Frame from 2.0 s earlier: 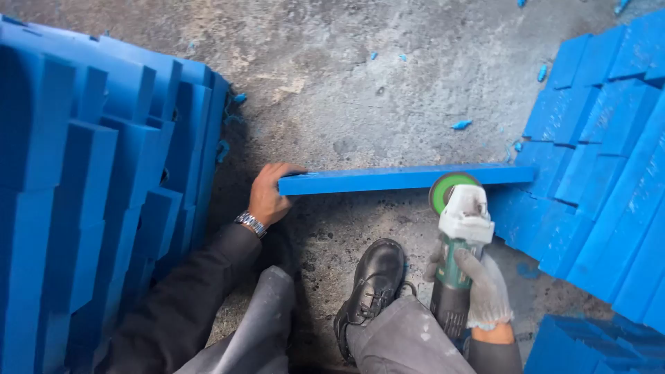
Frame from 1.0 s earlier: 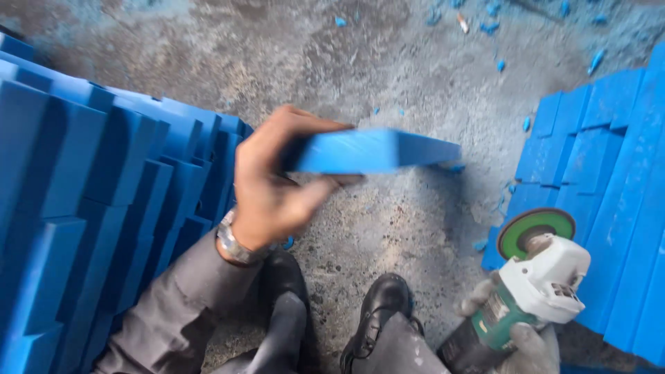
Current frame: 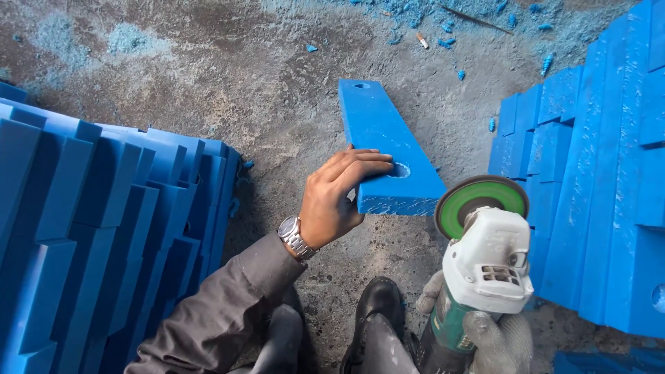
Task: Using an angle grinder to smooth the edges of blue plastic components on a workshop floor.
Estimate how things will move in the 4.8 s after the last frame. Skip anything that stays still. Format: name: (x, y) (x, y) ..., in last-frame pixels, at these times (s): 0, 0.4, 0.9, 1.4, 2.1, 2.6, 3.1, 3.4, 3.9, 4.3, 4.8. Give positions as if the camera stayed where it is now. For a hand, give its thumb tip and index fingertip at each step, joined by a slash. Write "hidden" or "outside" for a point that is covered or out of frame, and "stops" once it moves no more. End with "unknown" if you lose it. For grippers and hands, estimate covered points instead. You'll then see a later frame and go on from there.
angle grinder with green disc: (478, 280) (470, 276) (435, 275) (439, 279) (464, 284) (484, 288) (478, 276) (475, 285) (451, 279) (443, 279) (500, 291)
blue plastic plank with two holes: (382, 140) (383, 138) (381, 135) (382, 137) (389, 140) (387, 140) (386, 137) (386, 142) (384, 142) (380, 145) (370, 175)
left hand: (382, 187)/(391, 165) (382, 187)/(390, 161) (382, 192)/(399, 165) (386, 190)/(399, 161) (379, 185)/(398, 159) (381, 171)/(394, 158) (382, 170)/(394, 156) (378, 191)/(391, 162) (378, 187)/(392, 164) (380, 194)/(393, 169) (374, 248)/(384, 237)
right hand: (467, 318)/(454, 254) (456, 310)/(467, 235) (420, 322)/(428, 255) (431, 325)/(445, 264) (454, 322)/(459, 247) (481, 320)/(480, 231) (475, 317)/(464, 254) (473, 323)/(475, 250) (441, 323)/(437, 254) (427, 322)/(427, 263) (506, 317)/(498, 259)

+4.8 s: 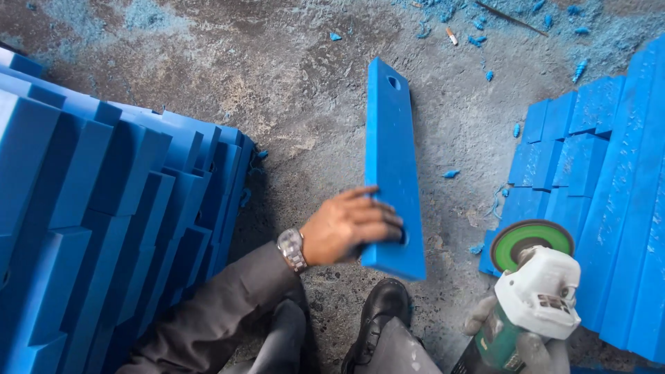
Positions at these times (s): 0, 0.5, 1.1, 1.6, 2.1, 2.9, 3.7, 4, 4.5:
angle grinder with green disc: (525, 303) (513, 291) (525, 298) (495, 294) (496, 288) (491, 290) (409, 272) (460, 280) (456, 279)
blue plastic plank with two holes: (393, 166) (408, 170) (390, 202) (379, 221) (365, 228) (366, 231) (363, 228) stops
left hand: (391, 244)/(402, 234) (382, 247)/(402, 250) (394, 208)/(395, 201) (371, 223)/(381, 210) (326, 239)/(326, 221) (328, 242)/(328, 222) (328, 238)/(326, 220) stops
right hand: (530, 333)/(524, 268) (517, 306)/(504, 280) (524, 317)/(514, 287) (497, 303)/(484, 283) (503, 278)/(483, 278) (494, 274)/(473, 274) (395, 274)/(402, 274) (454, 270)/(445, 275) (452, 272)/(440, 276)

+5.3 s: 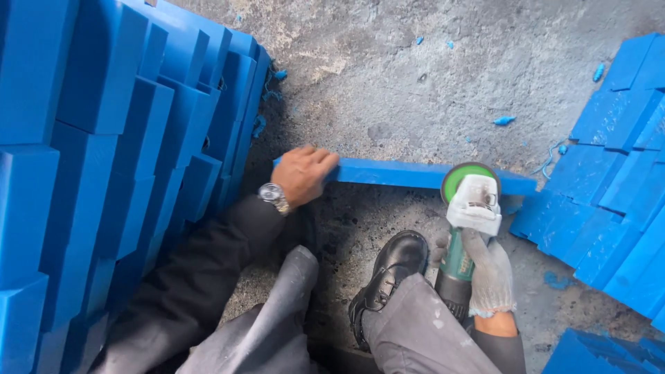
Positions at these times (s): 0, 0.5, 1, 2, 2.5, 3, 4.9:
angle grinder with green disc: (468, 231) (450, 218) (451, 219) (420, 201) (358, 199) (353, 201) (628, 307)
blue plastic plank with two holes: (405, 175) (441, 170) (436, 169) (432, 167) (429, 160) (426, 162) (524, 88)
left hand: (326, 172)/(333, 160) (330, 169)/(331, 154) (327, 166)/(331, 152) (322, 167)/(321, 149) (321, 164)/(321, 145) (321, 166)/(320, 147) (475, 155)/(534, 119)
right hand: (460, 222)/(457, 233) (431, 218)/(430, 222) (445, 224)/(438, 221) (393, 205)/(402, 205) (327, 208)/(350, 202) (320, 209)/(345, 203) (626, 370)/(573, 261)

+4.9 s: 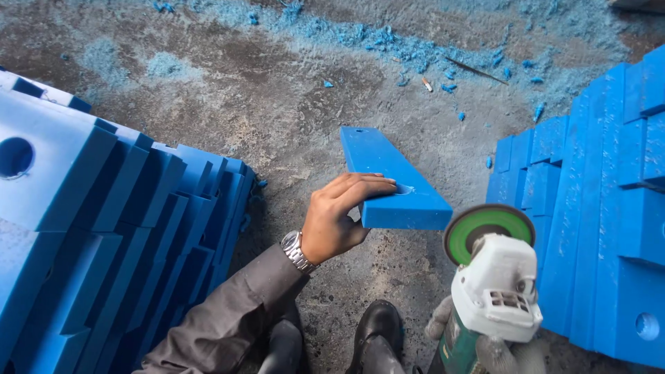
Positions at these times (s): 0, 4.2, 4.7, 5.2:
angle grinder with green disc: (488, 299) hidden hidden (499, 288)
blue plastic plank with two holes: (387, 175) outside outside hidden
left hand: (377, 212)/(391, 187) outside (106, 202)/(52, 177) outside/(463, 343)

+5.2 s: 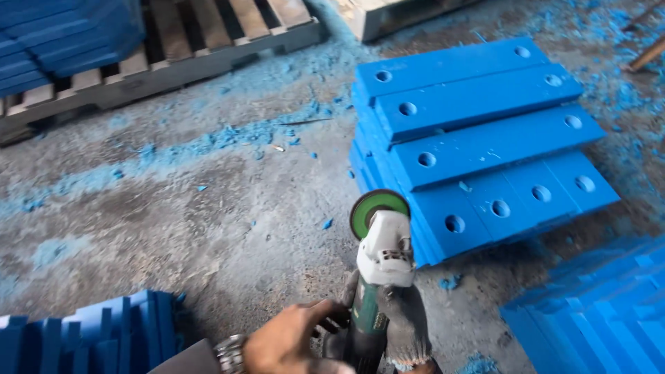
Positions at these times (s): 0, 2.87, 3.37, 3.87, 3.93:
angle grinder with green disc: (379, 270) hidden (419, 296) (414, 299) (414, 299)
blue plastic plank with two holes: (501, 144) (365, 201) (291, 280) stops
left hand: outside/(356, 322) (336, 239)/(332, 219) (307, 292)/(313, 281) (301, 298)/(299, 286) (298, 298)/(295, 287)

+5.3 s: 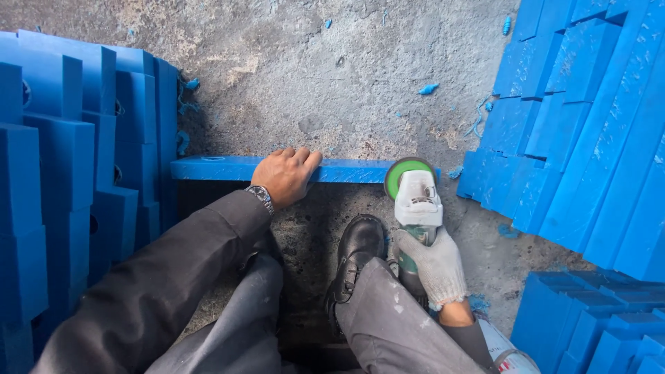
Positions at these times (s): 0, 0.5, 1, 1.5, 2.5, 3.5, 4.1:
angle grinder with green disc: (417, 220) (444, 232) (385, 211) (375, 213) (387, 212) (348, 206) (351, 210)
left hand: (308, 179)/(312, 156) (309, 168)/(311, 155) (307, 164)/(306, 155) (310, 162)/(307, 154) (274, 165)/(271, 164) (275, 163)/(272, 161) (274, 166)/(272, 158)
right hand: (396, 236)/(414, 232) (434, 243)/(438, 234) (373, 234)/(386, 223) (363, 237)/(376, 225) (365, 232)/(385, 224) (330, 233)/(358, 213) (343, 237)/(359, 216)

